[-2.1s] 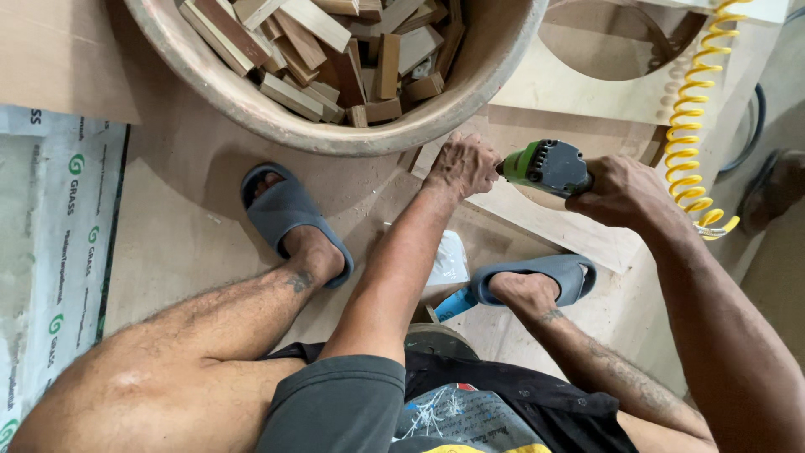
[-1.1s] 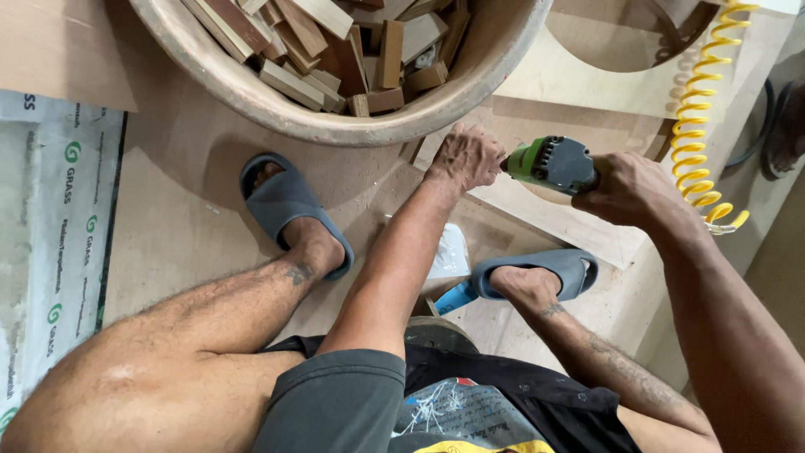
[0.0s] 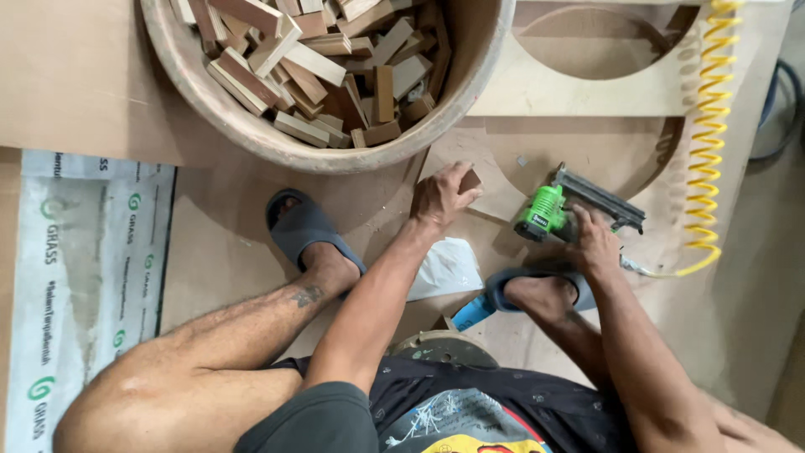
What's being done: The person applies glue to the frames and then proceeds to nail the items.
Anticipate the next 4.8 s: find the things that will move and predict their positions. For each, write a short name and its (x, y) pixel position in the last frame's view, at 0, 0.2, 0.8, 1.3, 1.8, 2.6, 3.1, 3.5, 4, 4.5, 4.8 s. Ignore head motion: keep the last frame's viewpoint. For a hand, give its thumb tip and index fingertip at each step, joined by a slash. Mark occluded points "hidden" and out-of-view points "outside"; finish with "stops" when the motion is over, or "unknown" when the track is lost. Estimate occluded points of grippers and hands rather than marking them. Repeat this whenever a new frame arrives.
white plastic glue bag: (445, 269) (445, 269) (445, 269) (427, 273) (435, 280) (446, 274) (443, 272) (450, 262) (559, 286) (619, 357) (613, 357)
small joined plywood frame: (469, 184) (496, 193) (525, 203) (432, 171) (388, 162) (289, 93) (286, 57) (360, 117) (430, 246) (450, 245) (455, 245)
dark brown-faced plywood block: (248, 13) (248, 13) (248, 13) (248, 13) (248, 13) (248, 13) (232, 2) (341, 15) (486, 187) (505, 226) (509, 236)
left hand: (480, 189)/(474, 165) (496, 187)/(492, 164) (522, 211)/(536, 158) (397, 128)/(431, 93) (353, 115)/(380, 86) (270, 37)/(263, 45) (272, 19)/(247, 39) (350, 25)/(341, 43) (463, 202)/(471, 187) (474, 237)/(499, 204) (473, 237)/(503, 206)
right hand: (568, 243)/(574, 202) (537, 226)/(549, 183) (558, 197)/(554, 180) (417, 255)/(430, 232) (411, 267)/(420, 261) (422, 252)/(432, 251) (421, 258)/(432, 257) (438, 240)/(444, 244) (519, 227)/(524, 232) (541, 271)/(534, 274) (533, 282)/(530, 283)

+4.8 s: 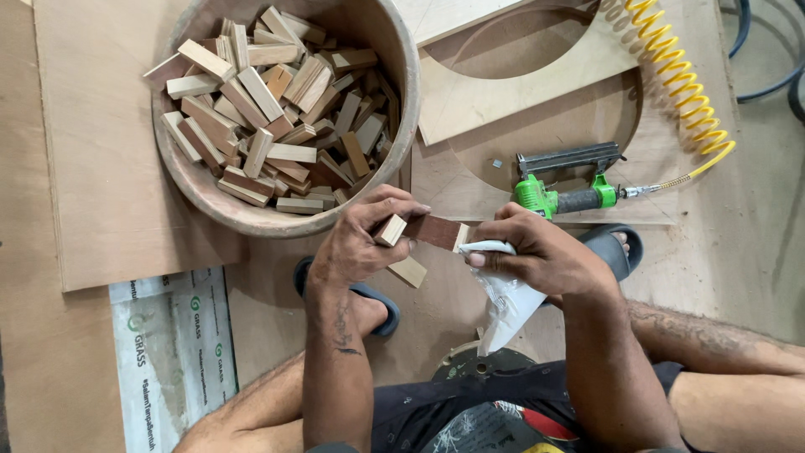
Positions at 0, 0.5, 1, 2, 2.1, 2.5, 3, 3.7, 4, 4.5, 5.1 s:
white plastic glue bag: (506, 299) (504, 297) (484, 271) (455, 273) stops
small joined plywood frame: (400, 254) (399, 254) (395, 252) (432, 242) (432, 238) (425, 227) (424, 227) (423, 229) (424, 229) (430, 225) (454, 200)
dark brown-faced plywood block: (439, 233) (436, 238) (425, 218) (470, 193) (463, 205) (460, 216) (462, 223) (461, 226) (463, 225) (468, 219) (471, 198)
left hand: (414, 243)/(427, 210) (407, 241)/(426, 212) (411, 233)/(418, 199) (410, 201)/(424, 184) (416, 208)/(426, 179) (431, 236)/(428, 194) (437, 246)/(427, 206) (438, 247)/(426, 211) (439, 249)/(428, 214) (446, 238)/(436, 206) (458, 208)/(457, 186)
right hand: (469, 263)/(473, 265) (471, 261)/(482, 267) (456, 245)/(457, 244) (469, 211)/(469, 188) (466, 218)/(462, 196) (460, 228)/(455, 212) (462, 234)/(456, 224) (459, 234)/(452, 225) (457, 238)/(455, 224) (456, 234)/(459, 218) (461, 210)/(459, 193)

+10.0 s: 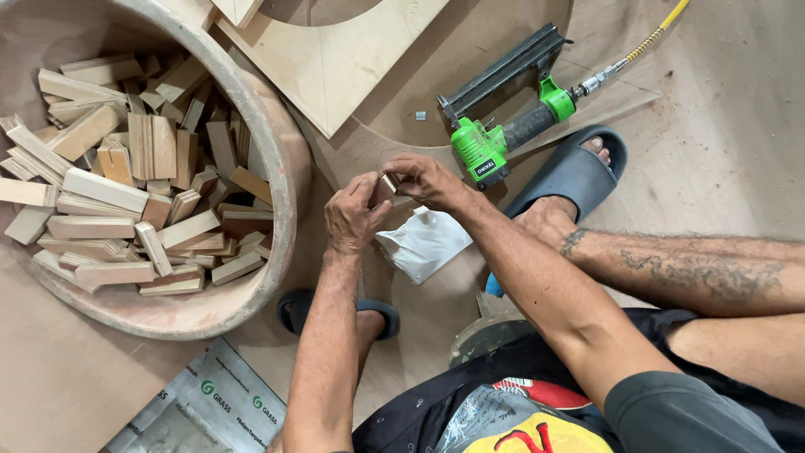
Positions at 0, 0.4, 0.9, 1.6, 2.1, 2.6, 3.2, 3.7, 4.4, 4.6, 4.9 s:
green pneumatic nail gun: (509, 112) (509, 112) (509, 112) (505, 116) (414, 174) (353, 210) (338, 224) (335, 236) (445, 155) (468, 158) (468, 178)
white plastic glue bag: (423, 244) (423, 244) (423, 244) (423, 244) (423, 244) (423, 244) (423, 244) (423, 244) (423, 244) (423, 244) (410, 254)
small joined plywood frame: (385, 186) (384, 187) (384, 185) (383, 187) (386, 182) (389, 174) (391, 174) (389, 179) (391, 174) (365, 189) (323, 236)
dark brown-faced plywood block: (399, 180) (398, 179) (402, 186) hidden hidden hidden hidden hidden hidden hidden (316, 204)
left hand: (389, 200)/(379, 176) (392, 196)/(378, 176) (391, 195)/(377, 175) (392, 192)/(380, 173) (395, 191)/(382, 178) (403, 183)/(388, 176) (403, 181)/(389, 171) (393, 180)/(385, 185) (392, 180)/(389, 176) (373, 194)/(366, 185) (284, 226)/(271, 199)
right hand: (398, 188)/(375, 169) (399, 187)/(377, 169) (396, 201)/(387, 176) (526, 134)/(487, 103) (474, 166)/(493, 144) (428, 184)/(444, 161) (422, 179)/(426, 158) (428, 185)/(440, 164) (513, 132)/(472, 96) (530, 149)/(496, 98) (419, 223)/(403, 202)

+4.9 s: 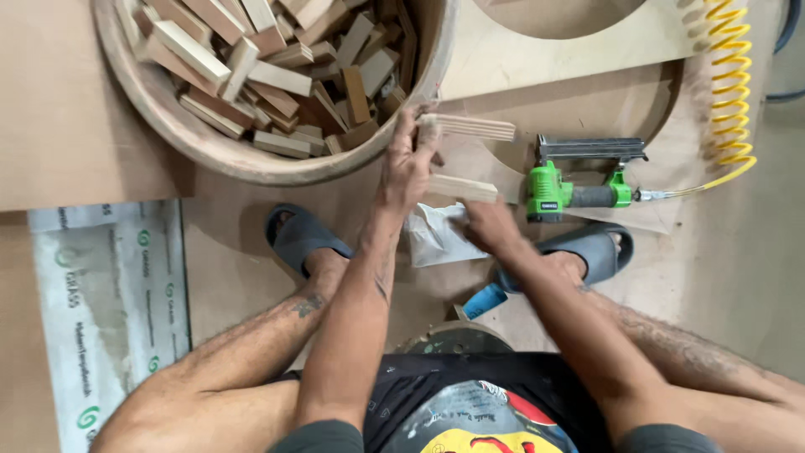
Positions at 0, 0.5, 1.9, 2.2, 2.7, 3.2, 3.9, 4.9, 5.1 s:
white plastic glue bag: (444, 235) (462, 246) (503, 294) (505, 295) (503, 297) (505, 300) (488, 305) (447, 236) (447, 236)
small joined plywood frame: (453, 156) (405, 174) (398, 225) (398, 229) (400, 227) (398, 216) (394, 207) (445, 162) (487, 153)
dark brown-faced plywood block: (472, 127) (413, 138) (426, 197) (429, 201) (432, 201) (421, 181) (411, 168) (428, 127) (472, 127)
left hand: (435, 125)/(434, 100) (352, 145)/(373, 135) (385, 164)/(403, 163) (387, 165)/(402, 164) (390, 166)/(406, 163) (372, 156)/(391, 154) (358, 148)/(379, 146) (378, 130)/(390, 115) (326, 83)/(320, 64)
right hand: (458, 218)/(459, 193) (426, 232)/(439, 225) (468, 254)/(486, 249) (472, 254)/(485, 250) (473, 256)/(481, 254) (469, 270)/(480, 265) (451, 279)/(458, 273) (440, 197)/(458, 168) (481, 178)/(502, 154)

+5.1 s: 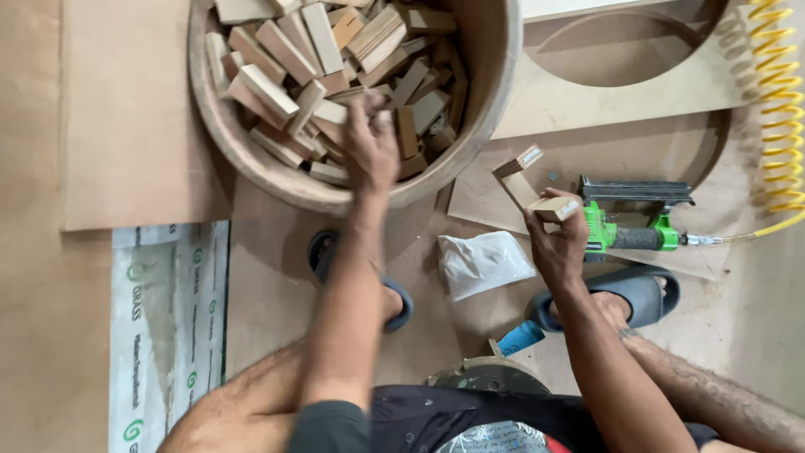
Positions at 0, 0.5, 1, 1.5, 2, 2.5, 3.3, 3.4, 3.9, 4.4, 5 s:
small joined plywood frame: (532, 189) (515, 207) (524, 214) (532, 229) (527, 225) (548, 226) (533, 229) (533, 229) (533, 229) (533, 229) (537, 216)
dark brown-faced plywood block: (518, 164) (492, 198) hidden hidden hidden hidden hidden hidden hidden (527, 203) hidden
plywood block with pale and reddish faces: (332, 113) (374, 109) (493, 167) (541, 202) (531, 198) (535, 195) (534, 205) (532, 203) (546, 213) (472, 193) (527, 214)
left hand: (383, 119)/(380, 101) (377, 102)/(369, 90) (475, 146)/(459, 143) (551, 184)/(494, 171) (535, 183)/(489, 174) (514, 175)/(496, 173) (538, 216)/(496, 185) (543, 221)/(499, 194) (561, 228)/(523, 200) (464, 178)/(461, 155) (520, 227)/(530, 202)
right hand: (525, 213)/(546, 191) (521, 220)/(541, 188) (505, 210)/(543, 167) (570, 213)/(562, 209) (561, 213)/(549, 196) (580, 211)/(570, 199) (549, 214)/(567, 179) (548, 210)/(562, 187) (559, 205)/(589, 182) (589, 197)/(625, 160) (512, 216)/(515, 195)

